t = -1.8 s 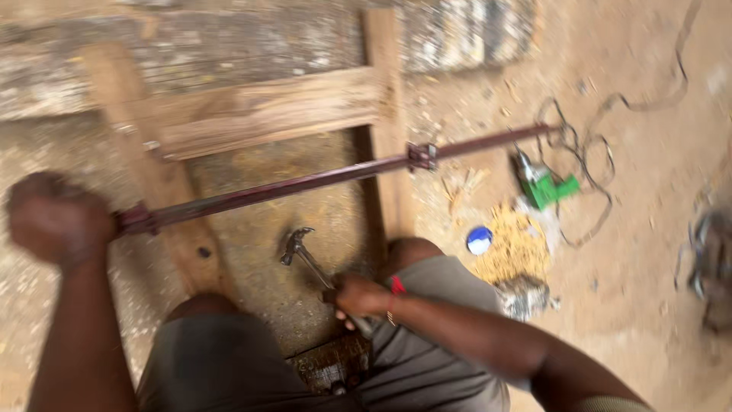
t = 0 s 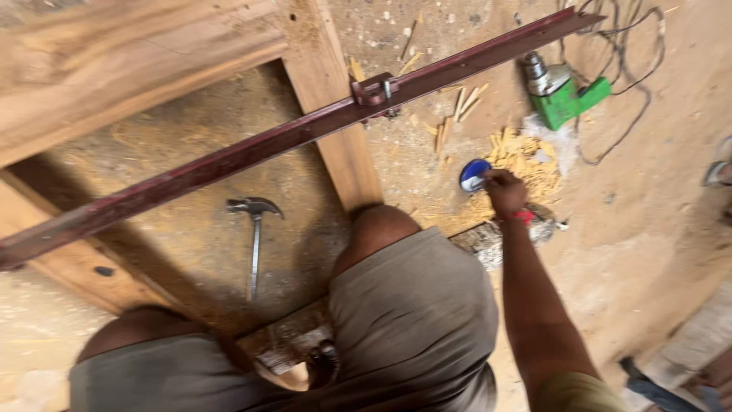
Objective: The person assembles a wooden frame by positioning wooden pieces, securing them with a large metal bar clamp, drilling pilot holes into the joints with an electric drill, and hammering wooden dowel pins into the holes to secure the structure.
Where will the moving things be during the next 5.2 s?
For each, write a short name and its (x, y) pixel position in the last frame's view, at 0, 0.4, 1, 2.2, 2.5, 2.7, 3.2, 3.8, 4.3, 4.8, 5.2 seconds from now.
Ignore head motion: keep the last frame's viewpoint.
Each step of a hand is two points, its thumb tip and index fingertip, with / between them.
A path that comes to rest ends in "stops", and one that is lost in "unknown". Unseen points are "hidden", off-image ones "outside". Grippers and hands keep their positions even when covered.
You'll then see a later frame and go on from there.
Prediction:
steel claw hammer: (255, 240) (255, 240) (255, 240) hidden hidden hidden (273, 245) (325, 263) (454, 99) (403, 77) (489, 18)
small wooden dowel pin: (480, 179) (487, 161) (320, 24) (293, 32) (292, 38) (291, 42) (287, 29) (278, 27) (280, 36) (281, 36) (282, 26)
right hand: (481, 175)/(483, 172) (506, 159)/(509, 153) (332, 13)/(337, 5) (294, 49)/(277, 16) (303, 159)/(293, 145) (254, 269)/(237, 253) (235, 263)/(212, 238) (306, 291)/(256, 243) (431, 178)/(428, 182) (366, 130)/(372, 114) (438, 92)/(433, 86)

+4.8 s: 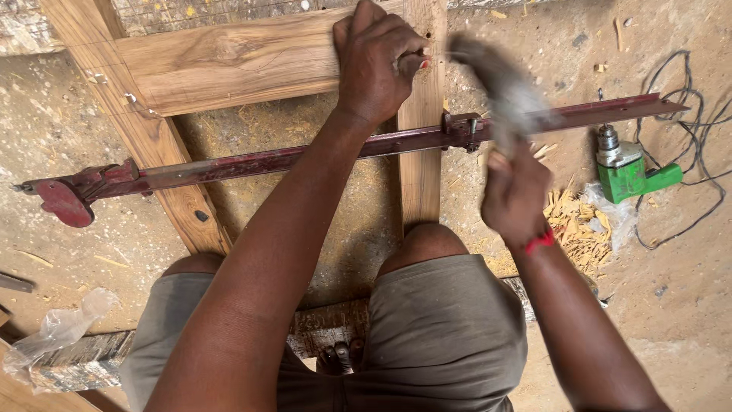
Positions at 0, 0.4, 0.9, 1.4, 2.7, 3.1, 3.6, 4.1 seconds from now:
steel claw hammer: (509, 114) (633, 81) (538, 45) (686, 65) (509, 79) (531, 50) (661, 92) (436, 187)
left hand: (423, 55)/(423, 51) (387, 100)/(381, 94) (385, 107)/(375, 107) (386, 110)/(378, 112) (394, 111)/(381, 106) (395, 108)/(382, 107) (385, 103)/(377, 107) (397, 91)/(384, 98)
right hand: (492, 145)/(492, 135) (578, 125)/(565, 121) (561, 83)/(560, 98) (610, 112)/(586, 122) (549, 97)/(555, 95) (556, 86)/(562, 94) (607, 143)/(590, 112) (458, 207)/(450, 213)

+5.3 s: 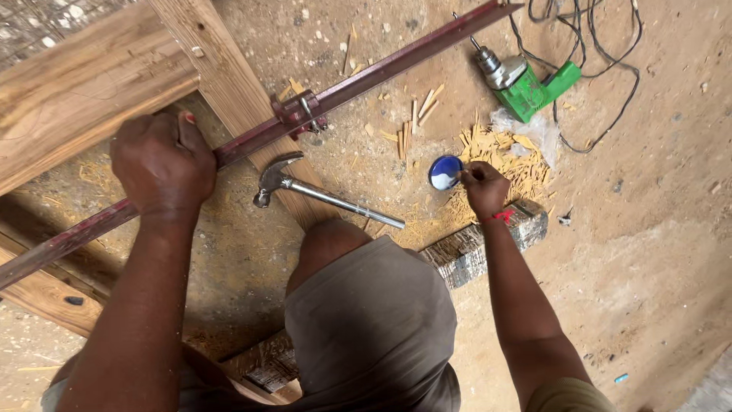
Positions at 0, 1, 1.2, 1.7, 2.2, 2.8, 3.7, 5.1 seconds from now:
steel claw hammer: (323, 196) (323, 196) (323, 196) (323, 196) (323, 196) (323, 196) (342, 204) outside
small wooden dowel pin: (456, 176) (451, 174) (418, 146) (225, 19) (210, 26) (206, 51) (198, 34) (206, 46)
left hand: (182, 125)/(181, 135) (183, 123)/(182, 139) (190, 124)/(186, 134) (193, 132)/(191, 137) (193, 125)/(188, 123) (197, 50)/(189, 37) (191, 35)/(186, 33) (181, 162)/(180, 152)
right hand: (462, 172)/(465, 169) (466, 172)/(467, 163) (428, 141)/(432, 132) (225, 7)/(225, 3) (193, 10)/(203, 23) (219, 83)/(214, 65) (372, 223)/(368, 209) (370, 35)/(362, 50)

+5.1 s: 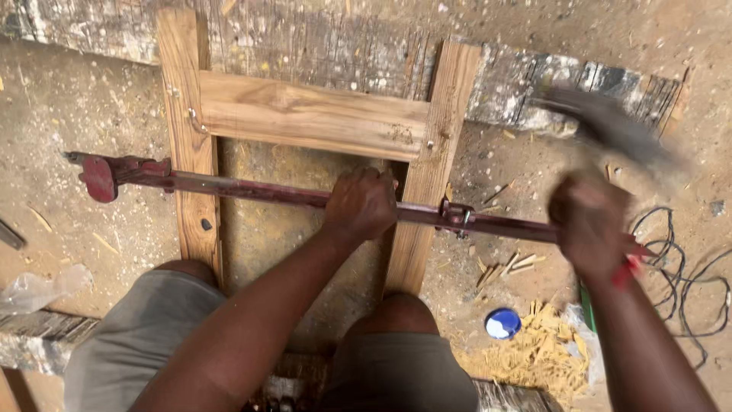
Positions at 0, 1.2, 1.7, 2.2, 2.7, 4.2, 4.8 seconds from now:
steel claw hammer: (595, 149) (659, 244) (539, 133) (484, 289) hidden hidden hidden
long maroon metal bar clamp: (352, 206) (352, 206) (352, 206) (352, 206) (360, 212) (309, 203) (319, 202)
left hand: (386, 191)/(384, 183) (388, 193)/(384, 193) (411, 192)/(408, 191) (390, 182)/(391, 179) (77, 149)/(82, 145) (33, 178)/(57, 183) (102, 155)/(123, 166)
right hand: (575, 193)/(556, 196) (562, 194)/(549, 198) (546, 166)/(556, 164) (490, 307)/(495, 304) (421, 278)/(417, 274) (272, 207)/(281, 196) (265, 204)/(274, 194)

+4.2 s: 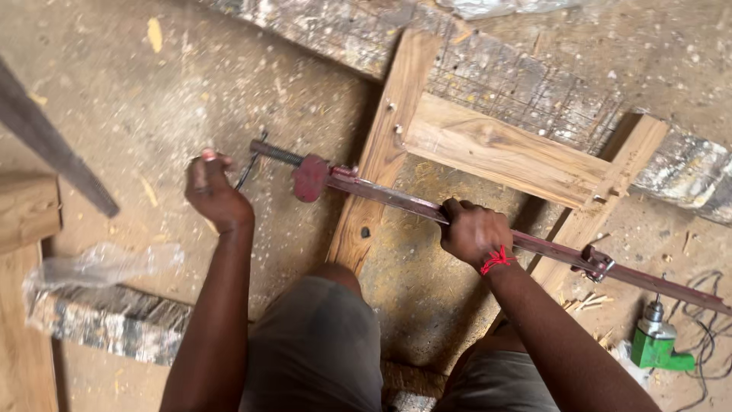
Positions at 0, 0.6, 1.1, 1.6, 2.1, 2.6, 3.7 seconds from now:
long maroon metal bar clamp: (475, 224) (474, 222) (473, 233) (482, 220) (686, 49) outside (622, 2)
wooden frame: (503, 151) (503, 151) (503, 151) (503, 151) (503, 151) (503, 151) (484, 169)
left hand: (210, 146)/(226, 153) (258, 124)/(268, 137) (259, 107)/(262, 101) (214, 120)/(219, 120) (441, 151)/(441, 120) (562, 112)/(544, 71) (553, 120)/(543, 86)
right hand: (444, 223)/(447, 211) (441, 220)/(444, 209) (443, 223)/(445, 213) (437, 220)/(450, 210) (621, 36)/(629, 42) outside (583, 254)/(562, 252)

